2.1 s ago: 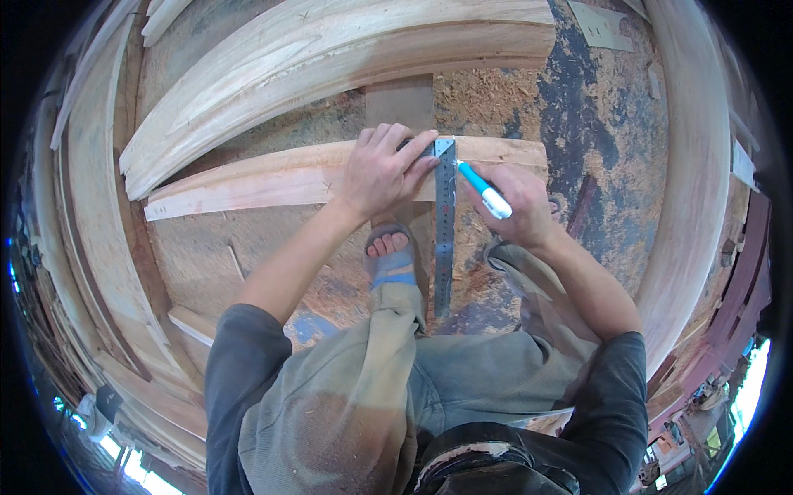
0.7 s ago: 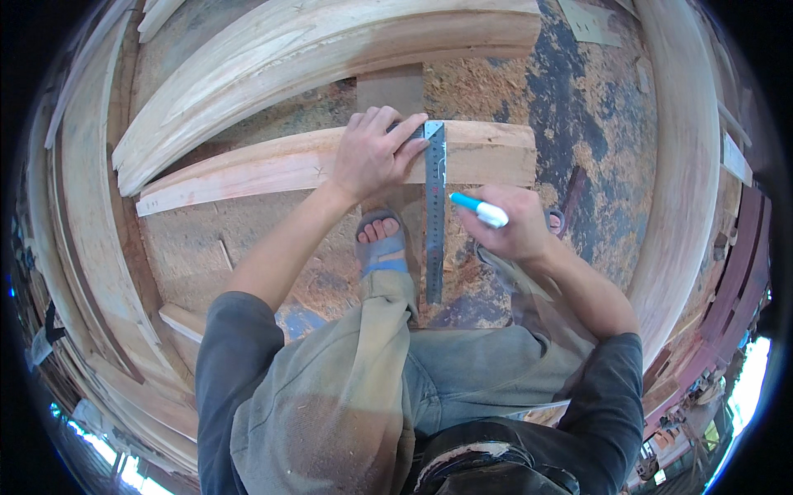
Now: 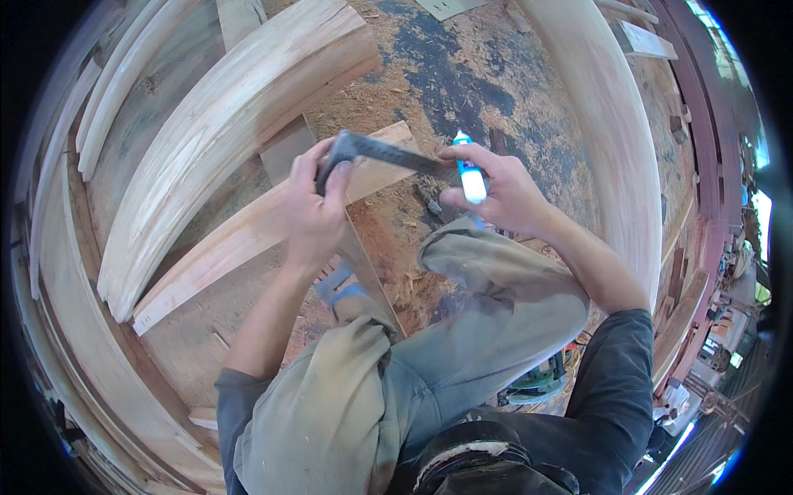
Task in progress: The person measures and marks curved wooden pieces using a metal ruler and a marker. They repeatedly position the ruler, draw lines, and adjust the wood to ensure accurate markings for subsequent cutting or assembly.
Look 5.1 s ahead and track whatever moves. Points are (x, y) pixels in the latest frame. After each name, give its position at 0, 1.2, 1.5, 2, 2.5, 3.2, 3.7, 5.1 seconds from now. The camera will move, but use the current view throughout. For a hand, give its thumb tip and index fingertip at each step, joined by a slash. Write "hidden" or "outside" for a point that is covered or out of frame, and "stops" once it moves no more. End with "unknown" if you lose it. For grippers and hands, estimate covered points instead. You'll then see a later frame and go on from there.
metal try square: (387, 153) (435, 233) stops
blue and white marker pen: (470, 171) hidden hidden hidden (565, 132) (366, 189) (401, 172) (408, 168)
dark wooden T-shaped template: (502, 161) (502, 161) (495, 149) (476, 122) (437, 71) (302, 246) (278, 257) (283, 245)
left hand: (349, 167)/(342, 144) (296, 222)/(277, 188) (311, 240)/(273, 215) (316, 260)/(279, 239) (164, 288)/(145, 286) (275, 279)/(253, 262) (245, 283)/(233, 269) (261, 267)/(245, 256)
right hand: (452, 184)/(447, 151) (483, 210)/(494, 201) (494, 195)/(505, 187) (517, 197)/(529, 187) (515, 157)/(531, 114) (372, 211)/(361, 204) (407, 197)/(393, 191) (405, 196)/(387, 183)

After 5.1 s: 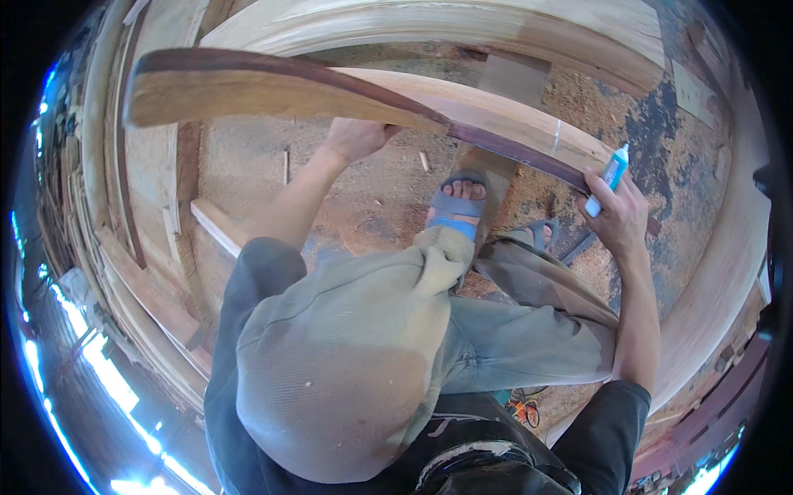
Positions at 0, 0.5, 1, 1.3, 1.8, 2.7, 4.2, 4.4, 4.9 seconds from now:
blue and white marker pen: (607, 181) (607, 175) (608, 173) (610, 174) (612, 173) (621, 161) (595, 139) (519, 98) (414, 96)
dark wooden T-shaped template: (450, 129) (455, 129) (456, 128) (457, 126) (460, 126) (440, 128) (438, 142) stops
left hand: (402, 126)/(397, 105) (399, 121)/(398, 102) (402, 122)/(401, 103) (399, 121)/(400, 102) (401, 123)/(403, 103) (391, 121)/(392, 101) (398, 135)/(393, 107) (398, 133)/(395, 93) (399, 132)/(380, 76)
right hand: (582, 195)/(585, 174) (583, 194)/(587, 172) (585, 194)/(588, 170) (586, 195)/(588, 169) (587, 195)/(591, 171) (585, 188)/(597, 148) (578, 141)/(585, 136) (502, 107)/(507, 103) (413, 103)/(419, 100)

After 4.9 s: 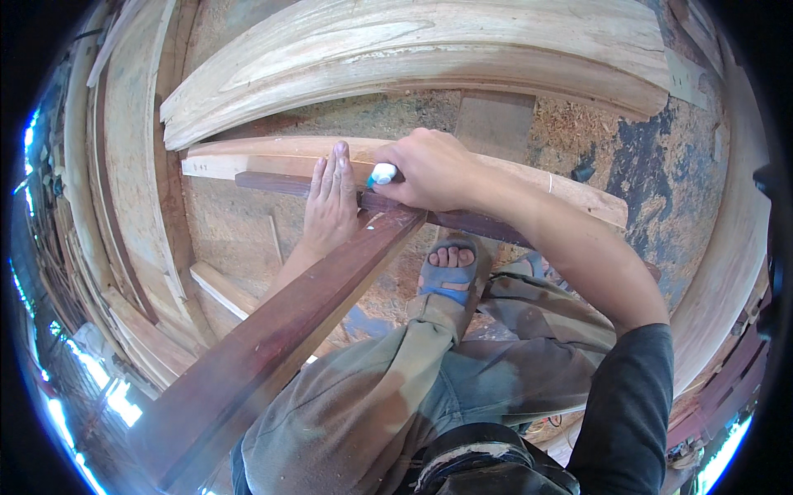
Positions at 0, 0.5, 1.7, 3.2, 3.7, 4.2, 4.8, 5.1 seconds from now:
blue and white marker pen: (382, 176) (565, 198) (619, 221) (625, 222) (622, 223) (623, 226) (629, 219) (618, 221)
dark wooden T-shaped template: (421, 210) (420, 209) (412, 178) (420, 176) (414, 177) (416, 180) (427, 181) (418, 182)
left hand: (376, 201)/(342, 154) (381, 201)/(356, 153) (356, 177)/(354, 149) (348, 179)/(341, 150) (344, 180)/(341, 153) (339, 177)/(337, 152) (361, 186)/(344, 149) (344, 177)/(340, 152)
right hand: (382, 186)/(388, 177) (551, 207)/(552, 191) (597, 241)/(607, 221) (602, 242)/(611, 218) (600, 243)/(609, 221) (601, 246)/(610, 224) (596, 251)/(615, 210) (595, 251)/(607, 211)

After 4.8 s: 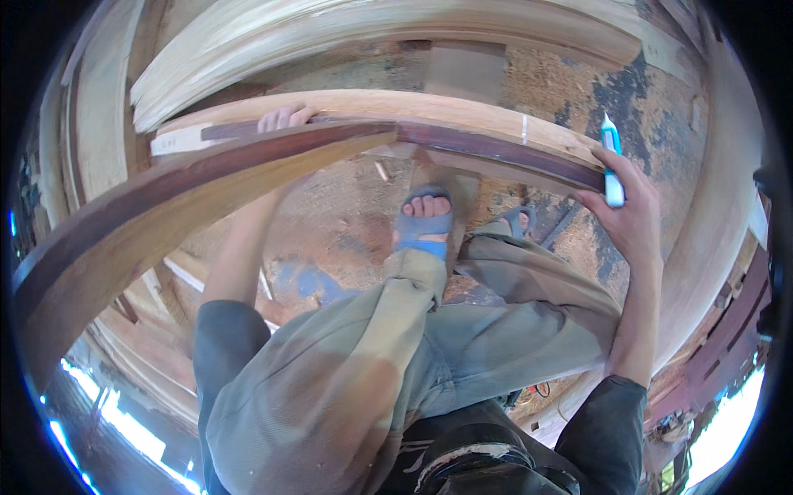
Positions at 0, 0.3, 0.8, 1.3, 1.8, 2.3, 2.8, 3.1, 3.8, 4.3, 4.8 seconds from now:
metal try square: (564, 222) (564, 222) (564, 222) (564, 222) (564, 222) (564, 222) (564, 222) (564, 222) (564, 222) (585, 203) (608, 215)
blue and white marker pen: (612, 161) (600, 163) (594, 139) (595, 164) (609, 161) (624, 162) (655, 256) (605, 285) (598, 246) (552, 231) (594, 235)
tapered curved light wooden piece: (390, 110) (390, 110) (390, 110) (390, 110) (390, 110) (390, 110) (390, 110) (390, 110) (405, 117) (408, 121) (399, 98)
dark wooden T-shaped template: (398, 131) (381, 134) (365, 142) (361, 159) (355, 151) (468, 83) (591, 141) (605, 191) (605, 174) stops
left hand: (330, 144)/(312, 106) (312, 136)/(308, 109) (302, 135)/(300, 112) (312, 148)/(295, 120) (305, 141)/(297, 118) (390, 74)/(392, 44) (601, 104)/(640, 69) (449, 124)/(470, 63) (390, 139)/(385, 91) (398, 145)/(384, 81) (393, 120)/(390, 48)
right hand: (580, 195)/(596, 151) (579, 195)/(588, 153) (573, 144)/(574, 129) (579, 166)/(587, 156) (593, 165)/(598, 155) (595, 180)/(612, 155) (650, 233)/(649, 238) (607, 263)/(602, 267) (595, 231)/(597, 237) (544, 220)/(551, 230) (578, 226)/(576, 225)

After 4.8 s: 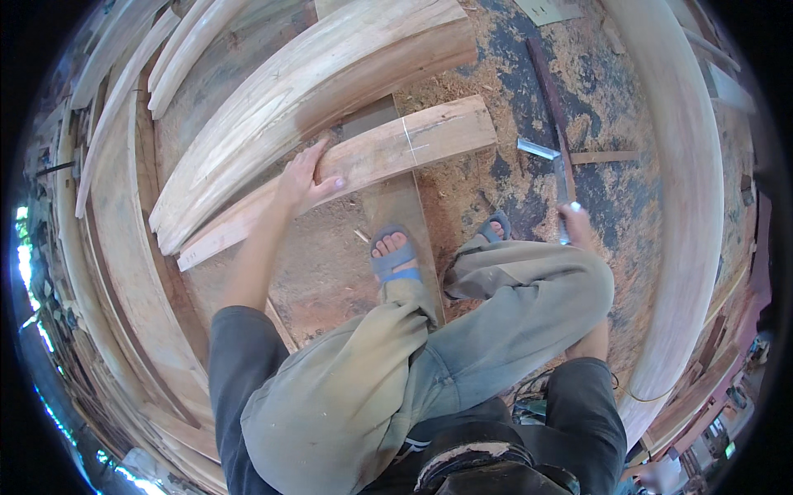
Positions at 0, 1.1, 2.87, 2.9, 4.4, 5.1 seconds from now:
metal try square: (559, 179) (425, 138) (406, 81) (406, 82) (413, 92) (424, 111)
blue and white marker pen: (575, 208) (490, 206) (531, 131) (527, 127) (461, 121) (468, 116)
tapered curved light wooden piece: (341, 173) (364, 170) (378, 130) stops
left hand: (344, 191)/(323, 139) (316, 197)/(323, 159) (387, 129)/(379, 99) (388, 129)/(379, 99) (388, 120)/(378, 94) (385, 116)/(376, 91)
right hand: (556, 208)/(555, 208) (463, 207)/(463, 205) (595, 118)/(534, 129) (593, 114)/(531, 125) (452, 128)/(454, 104) (456, 120)/(461, 99)

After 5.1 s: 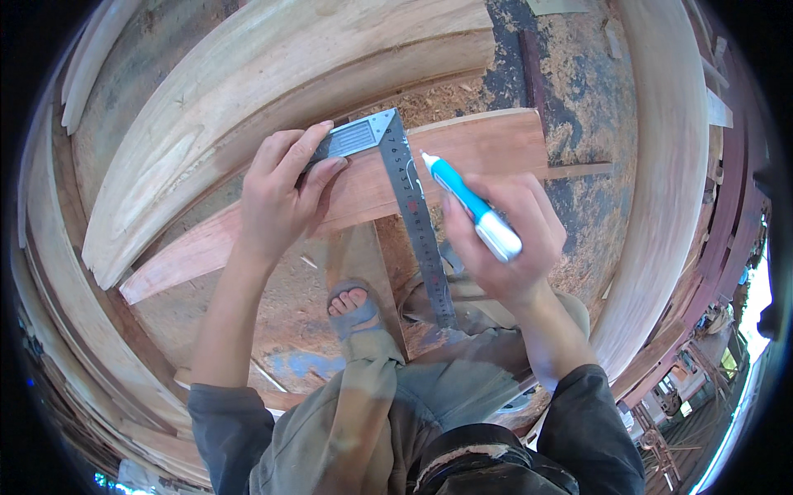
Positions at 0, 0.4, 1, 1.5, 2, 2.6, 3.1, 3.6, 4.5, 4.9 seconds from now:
metal try square: (409, 198) (413, 201) (414, 198) (331, 195) (355, 209) (387, 208) (394, 207) (396, 210) (386, 207) (395, 207)
blue and white marker pen: (471, 205) (453, 186) (478, 240) (515, 86) (545, 106) (578, 130) (460, 192) (440, 213) (499, 224) (482, 179)
tapered curved light wooden piece: (341, 192) (341, 192) (341, 192) (332, 179) (310, 215) (316, 212) stops
left hand: (340, 163)/(327, 124) (338, 161)/(327, 122) (338, 156)/(328, 119) (287, 192)/(248, 159) (293, 188)/(269, 168) (337, 174)/(322, 135) (351, 187)/(333, 147) (348, 181)/(330, 147) (330, 164)/(316, 136) (344, 165)/(327, 136)
right hand: (451, 202)/(467, 182) (433, 180)/(445, 158) (464, 234)/(473, 208) (546, 95)/(521, 78) (516, 117)/(490, 132) (558, 111)/(565, 103) (442, 199)/(459, 178) (424, 215)/(435, 198) (481, 224)/(494, 219) (460, 187)/(466, 175)

